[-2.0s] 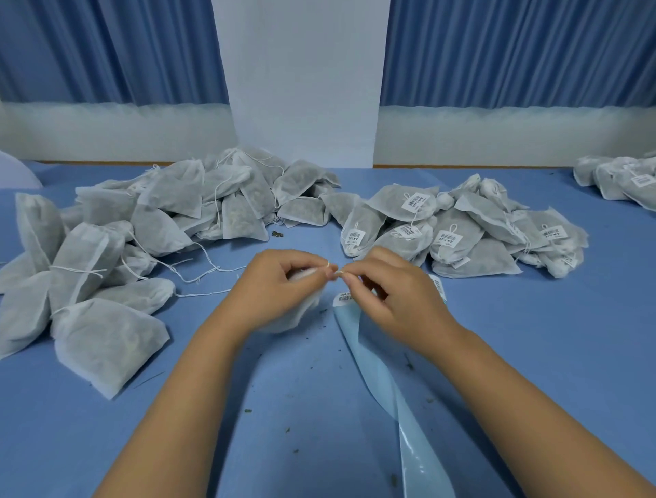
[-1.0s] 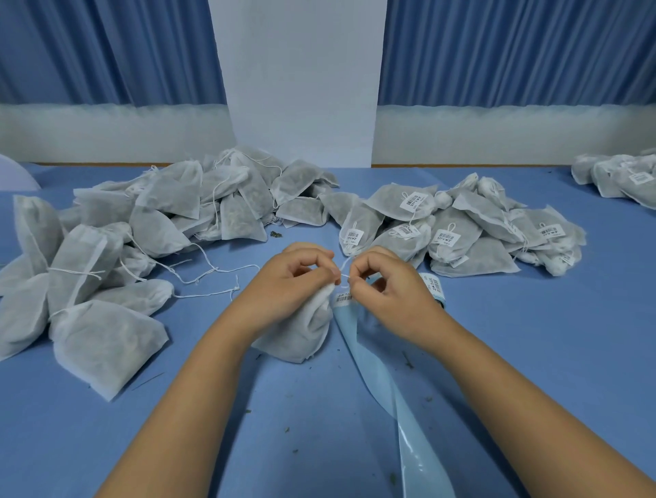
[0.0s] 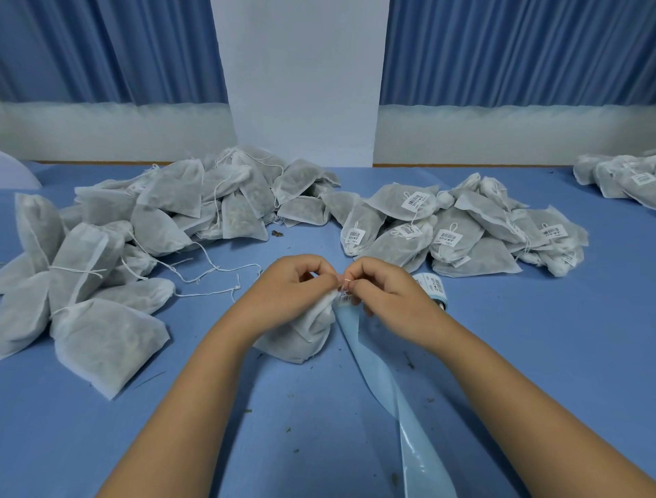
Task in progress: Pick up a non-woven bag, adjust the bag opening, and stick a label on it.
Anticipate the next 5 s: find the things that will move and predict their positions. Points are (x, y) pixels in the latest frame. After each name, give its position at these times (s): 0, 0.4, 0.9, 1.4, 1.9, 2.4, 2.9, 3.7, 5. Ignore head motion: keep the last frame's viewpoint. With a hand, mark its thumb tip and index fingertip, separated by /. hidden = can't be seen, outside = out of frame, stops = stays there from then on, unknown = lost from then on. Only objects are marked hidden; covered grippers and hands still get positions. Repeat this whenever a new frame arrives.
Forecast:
white non-woven drawstring bag: (300, 330) (300, 330) (300, 328) (291, 337) (293, 337) (291, 335) (290, 336) (323, 286) (302, 293)
left hand: (339, 276)/(340, 290) (336, 273)/(343, 284) (332, 270)/(343, 277) (351, 301)/(346, 287) (346, 289)/(348, 298) (342, 269)/(345, 295) (342, 272)/(342, 285) (312, 225)/(303, 256) (316, 274)/(325, 285)
right hand: (347, 283)/(342, 290) (348, 276)/(346, 270) (338, 282)/(337, 279) (346, 275)/(347, 276) (378, 251)/(375, 256) (377, 247)/(375, 254) (379, 242)/(377, 252) (331, 278)/(330, 276) (352, 293)/(346, 283)

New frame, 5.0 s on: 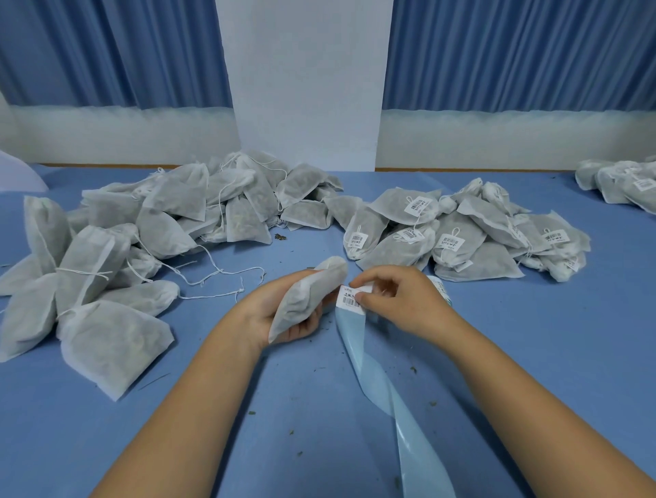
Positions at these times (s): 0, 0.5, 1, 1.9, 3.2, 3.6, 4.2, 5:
white non-woven drawstring bag: (305, 297) (304, 294) (332, 321) (334, 320) (323, 300) (432, 178) (453, 185) (453, 185)
white non-woven drawstring bag: (164, 234) (164, 234) (164, 234) (164, 234) (164, 234) (164, 234) (164, 234) (194, 262)
label roll with blue backing strip: (374, 378) (366, 371) (356, 366) stops
white barcode label: (353, 299) (351, 295) (354, 291) (360, 284) (335, 264) hidden hidden hidden
left hand: (319, 278)/(328, 288) (319, 275)/(326, 292) (354, 290)/(349, 301) (354, 294)/(344, 299) (325, 259)/(336, 275) (307, 277)/(305, 290) (264, 273)/(265, 271) (334, 260)/(336, 247)
right hand: (355, 296)/(350, 286) (353, 301)/(353, 300) (353, 276)/(357, 231) (359, 273)/(361, 281) (344, 290)/(361, 287) (391, 242)/(397, 211) (354, 283)/(338, 281) (349, 292)/(347, 255)

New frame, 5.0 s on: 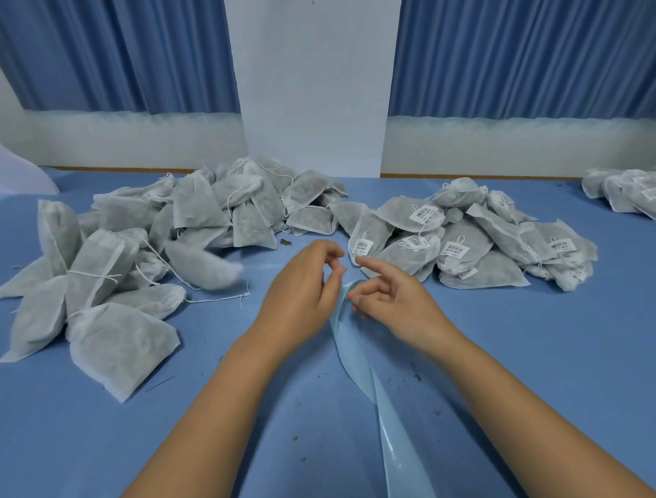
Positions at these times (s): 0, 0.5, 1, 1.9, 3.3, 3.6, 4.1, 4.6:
white non-woven drawstring bag: (203, 267) (222, 310) (291, 314) (279, 350) (282, 356) (278, 356) (277, 354) (286, 348)
left hand: (339, 267)/(341, 254) (337, 269)/(343, 270) (332, 290)/(329, 297) (347, 303)/(357, 311) (351, 306)/(348, 309) (350, 296)/(343, 304) (341, 289)/(343, 296) (339, 282)/(348, 287)
right hand: (354, 299)/(352, 261) (366, 266)/(347, 278) (412, 233)/(388, 235) (380, 248)/(357, 250) (348, 303)/(331, 287) (345, 299)/(340, 304) (347, 293)/(341, 299) (351, 293)/(343, 290)

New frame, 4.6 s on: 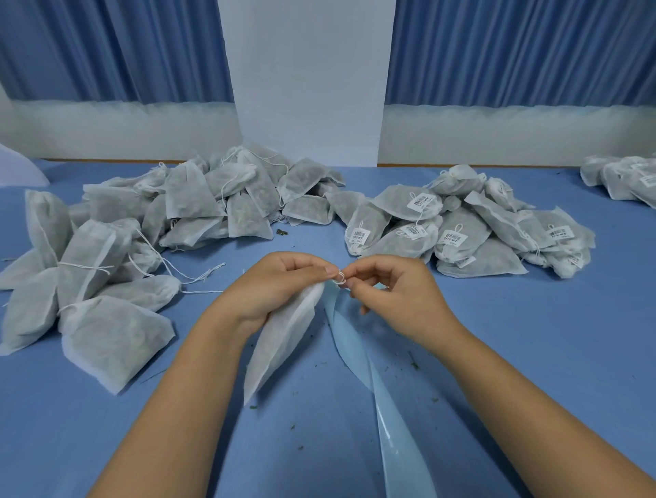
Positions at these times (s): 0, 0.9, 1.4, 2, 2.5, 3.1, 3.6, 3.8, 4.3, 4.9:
white non-woven drawstring bag: (281, 337) (282, 350) (284, 345) (321, 303) (337, 294) (324, 274) (305, 275) (310, 278) (318, 285) (328, 303)
left hand: (335, 271)/(344, 276) (343, 281)/(348, 288) (341, 270)/(346, 281) (314, 247)/(316, 232) (319, 243)/(323, 260) (320, 256)/(322, 261) (309, 263)/(319, 267) (316, 269)/(327, 272) (319, 273)/(327, 271) (330, 284)/(338, 292)
right hand: (348, 282)/(339, 279) (368, 256)/(365, 261) (377, 246)/(374, 253) (326, 289)/(324, 284) (336, 280)/(336, 277) (353, 260)/(348, 262) (344, 279)/(364, 281) (345, 274)/(352, 262) (355, 276)/(352, 269) (362, 269)/(362, 277)

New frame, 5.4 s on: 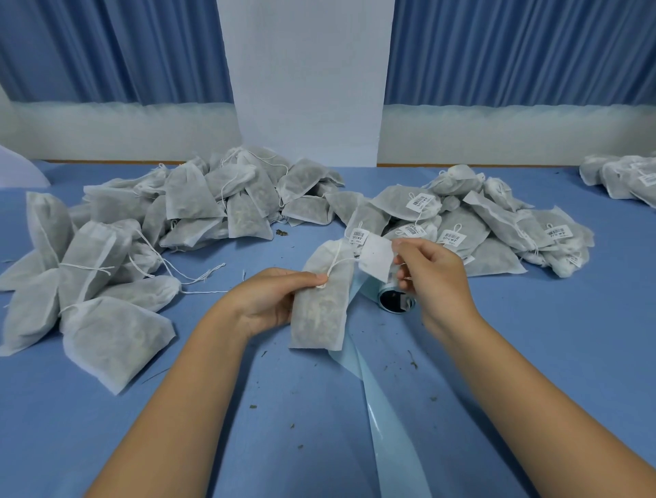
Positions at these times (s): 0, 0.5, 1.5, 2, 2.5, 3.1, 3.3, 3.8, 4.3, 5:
white non-woven drawstring bag: (323, 298) (305, 281) (283, 325) (295, 326) (306, 327) (321, 337) (317, 331) (327, 343) (294, 340) (286, 318)
label roll with blue backing strip: (356, 362) (356, 362) (370, 361) (347, 377) (355, 389) (362, 391) (362, 389) (361, 389) (352, 387) (365, 384)
white barcode label: (371, 265) (360, 258) hidden hidden hidden (354, 289) (347, 282) (355, 264) (350, 276) (348, 276)
white barcode label: (380, 247) (376, 251) hidden hidden hidden (367, 278) (369, 271) (377, 259) (367, 276) hidden
left hand: (327, 283)/(333, 287) (308, 268)/(314, 265) (326, 310)/(346, 300) unknown
right hand: (395, 245)/(389, 245) (390, 240)/(383, 240) (362, 278)/(359, 281) (358, 289)/(355, 291) (376, 286)/(378, 291) (382, 276)/(379, 280) (380, 276)/(374, 279) (382, 266)/(373, 264) (379, 275)/(372, 273) (377, 282)/(371, 283)

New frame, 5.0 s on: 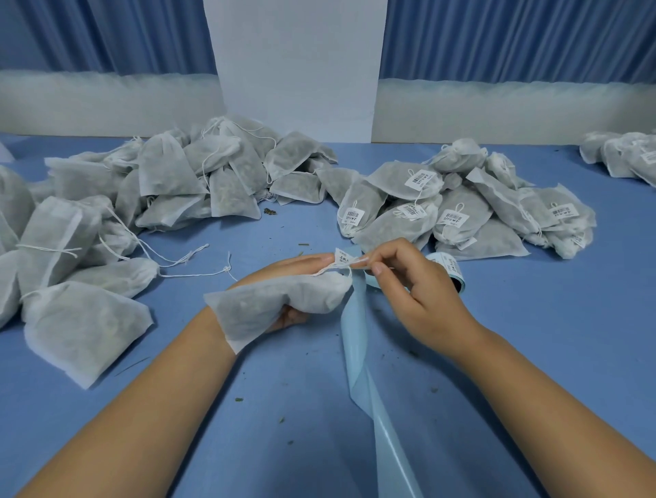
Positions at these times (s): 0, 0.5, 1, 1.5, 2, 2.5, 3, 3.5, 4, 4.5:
white non-woven drawstring bag: (275, 303) (284, 302) (295, 302) (314, 315) (296, 303) (303, 337) stops
label roll with blue backing strip: (360, 372) (370, 369) (376, 368) (383, 369) (384, 363) (372, 369) stops
white barcode label: (342, 258) (348, 263) (353, 269) (358, 274) (370, 278) (363, 286) (366, 282) (372, 285) (343, 267) (335, 256)
white barcode label: hidden hidden hidden (359, 262) (368, 258) (366, 259) (373, 259) (373, 257) (377, 265) (377, 275)
right hand: (374, 264)/(367, 265) (369, 273)/(364, 275) (373, 262)/(370, 265) (367, 266)/(358, 277) (373, 263)/(366, 268) (368, 261)/(363, 267) (368, 257)/(358, 269) (373, 255)/(364, 266) (373, 260)/(365, 270) (368, 274)/(380, 270)

